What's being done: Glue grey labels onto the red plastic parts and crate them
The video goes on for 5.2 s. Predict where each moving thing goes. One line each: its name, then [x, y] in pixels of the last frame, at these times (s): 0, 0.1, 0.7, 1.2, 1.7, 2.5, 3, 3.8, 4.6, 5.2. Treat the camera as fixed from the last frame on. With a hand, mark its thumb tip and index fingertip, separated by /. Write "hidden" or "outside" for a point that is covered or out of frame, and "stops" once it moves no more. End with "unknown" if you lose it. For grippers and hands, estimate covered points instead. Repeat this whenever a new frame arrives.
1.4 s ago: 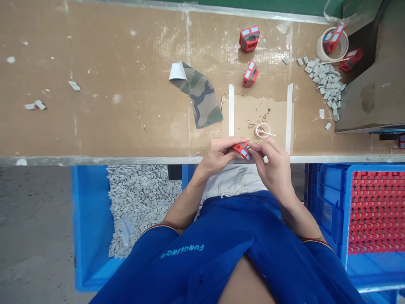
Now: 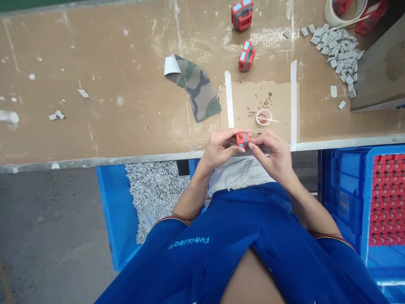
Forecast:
red plastic part: [244, 140] [245, 140] [243, 139] [262, 158] outside hidden hidden hidden hidden hidden
red plastic part: [247, 56] [247, 56] [247, 56] [247, 56] [235, 56] [221, 121] [232, 133] [240, 137] stops
thin glue stick: [270, 120] [270, 120] [270, 120] [270, 120] [270, 120] [270, 120] [269, 112] [250, 130] [267, 116] [268, 120]
small grey label: [342, 105] [342, 105] [342, 105] [342, 105] [342, 105] [342, 105] [342, 105] [342, 105] [342, 105] [308, 120]
left hand: [247, 151]/[249, 133] [248, 153]/[250, 133] [246, 151]/[247, 134] [256, 155]/[265, 132] [243, 73]/[243, 50] [228, 129]/[225, 108] [240, 141]/[234, 128] [244, 145]/[241, 134] stops
right hand: [249, 145]/[248, 147] [251, 147]/[249, 150] [250, 147]/[248, 152] [273, 167]/[278, 177] outside [310, 146]/[307, 137] [272, 112]/[268, 115] [259, 134]/[259, 134] [275, 119]/[269, 112] [328, 112]/[319, 108]

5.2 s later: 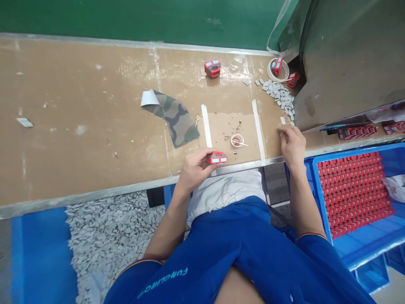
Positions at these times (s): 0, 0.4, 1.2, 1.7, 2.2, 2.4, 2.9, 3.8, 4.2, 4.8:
red plastic part: [217, 158] [213, 161] [214, 164] [218, 166] [215, 160] [215, 160] [214, 159] [214, 159] [216, 161] [221, 166]
small grey label: [269, 141] [248, 154] [222, 160] hidden hidden hidden hidden hidden hidden hidden
left hand: [223, 165]/[220, 155] [218, 167]/[219, 151] [218, 167]/[222, 155] [222, 173]/[223, 153] [221, 169]/[221, 154] [221, 170]/[220, 155] [217, 165]/[218, 156] [219, 167]/[218, 154] [220, 169]/[219, 154] [221, 171]/[221, 161]
right hand: [282, 134]/[276, 131] [250, 152]/[248, 153] [224, 161]/[225, 171] [226, 167]/[225, 168] [223, 163]/[223, 169] [223, 163]/[221, 167] [220, 163]/[221, 168] [217, 165]/[224, 170] [221, 167]/[220, 168] [225, 168]/[227, 172]

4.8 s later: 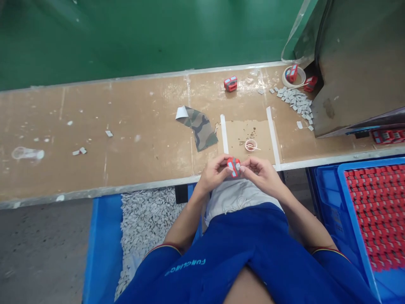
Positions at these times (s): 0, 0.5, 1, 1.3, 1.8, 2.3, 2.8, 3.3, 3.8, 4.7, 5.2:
red plastic part: [234, 166] [346, 162] [370, 136] hidden hidden hidden hidden hidden hidden hidden hidden
red plastic part: [230, 84] [231, 85] [200, 126] [211, 149] [230, 160] [234, 162] [235, 164] [235, 164] [234, 163] stops
thin glue stick: [254, 148] [254, 148] [254, 148] [254, 148] [254, 146] [256, 144] [241, 158] [240, 158] [255, 144] [254, 147] [254, 147]
left hand: [234, 171]/[236, 163] [234, 89]/[239, 75] [215, 116]/[208, 111] [218, 156]/[215, 144] [235, 167]/[233, 156] [237, 168]/[236, 156] [237, 168]/[237, 161] [236, 168]/[236, 161] [236, 168]/[236, 160] [233, 168]/[238, 156] [233, 169]/[236, 155]
right hand: [238, 169]/[240, 174] [347, 165]/[346, 170] [373, 136]/[373, 137] [384, 145]/[387, 150] [254, 150]/[252, 147] [262, 141]/[263, 144] [246, 158]/[248, 161] [243, 158]/[246, 161] [260, 143]/[260, 146] [307, 134]/[303, 132] [306, 136]/[302, 136]

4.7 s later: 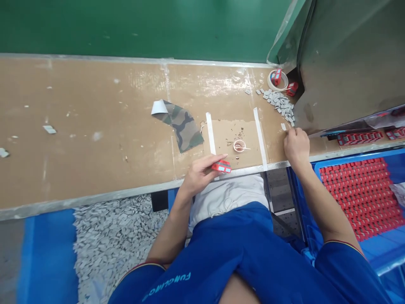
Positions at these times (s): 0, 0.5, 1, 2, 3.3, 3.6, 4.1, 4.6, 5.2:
small grey label: hidden hidden [253, 161] [227, 168] hidden hidden hidden hidden hidden
left hand: [222, 170]/[227, 158] [222, 171]/[225, 157] [223, 174]/[225, 161] [223, 174]/[228, 167] [225, 176]/[225, 160] [224, 176]/[225, 162] [224, 177]/[223, 161] [224, 176]/[223, 161] [217, 175]/[220, 160]
right hand: [290, 136]/[286, 134] [290, 138]/[286, 137] [255, 160]/[253, 159] [230, 172]/[226, 176] [228, 172]/[225, 174] [227, 173]/[228, 177] [226, 173]/[227, 178] [226, 172]/[227, 177] [223, 178]/[219, 176]

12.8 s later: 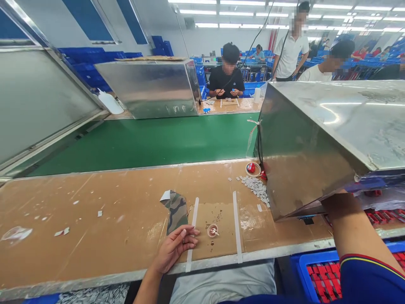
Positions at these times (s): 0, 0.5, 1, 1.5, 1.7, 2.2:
handful of red plastic parts: hidden hidden [348, 183] [288, 226] [219, 190] [209, 196]
left hand: [188, 231]/[193, 228] [187, 231]/[194, 227] [190, 235]/[195, 229] [190, 247]/[197, 240] [188, 249]/[197, 241] [182, 231]/[191, 229]

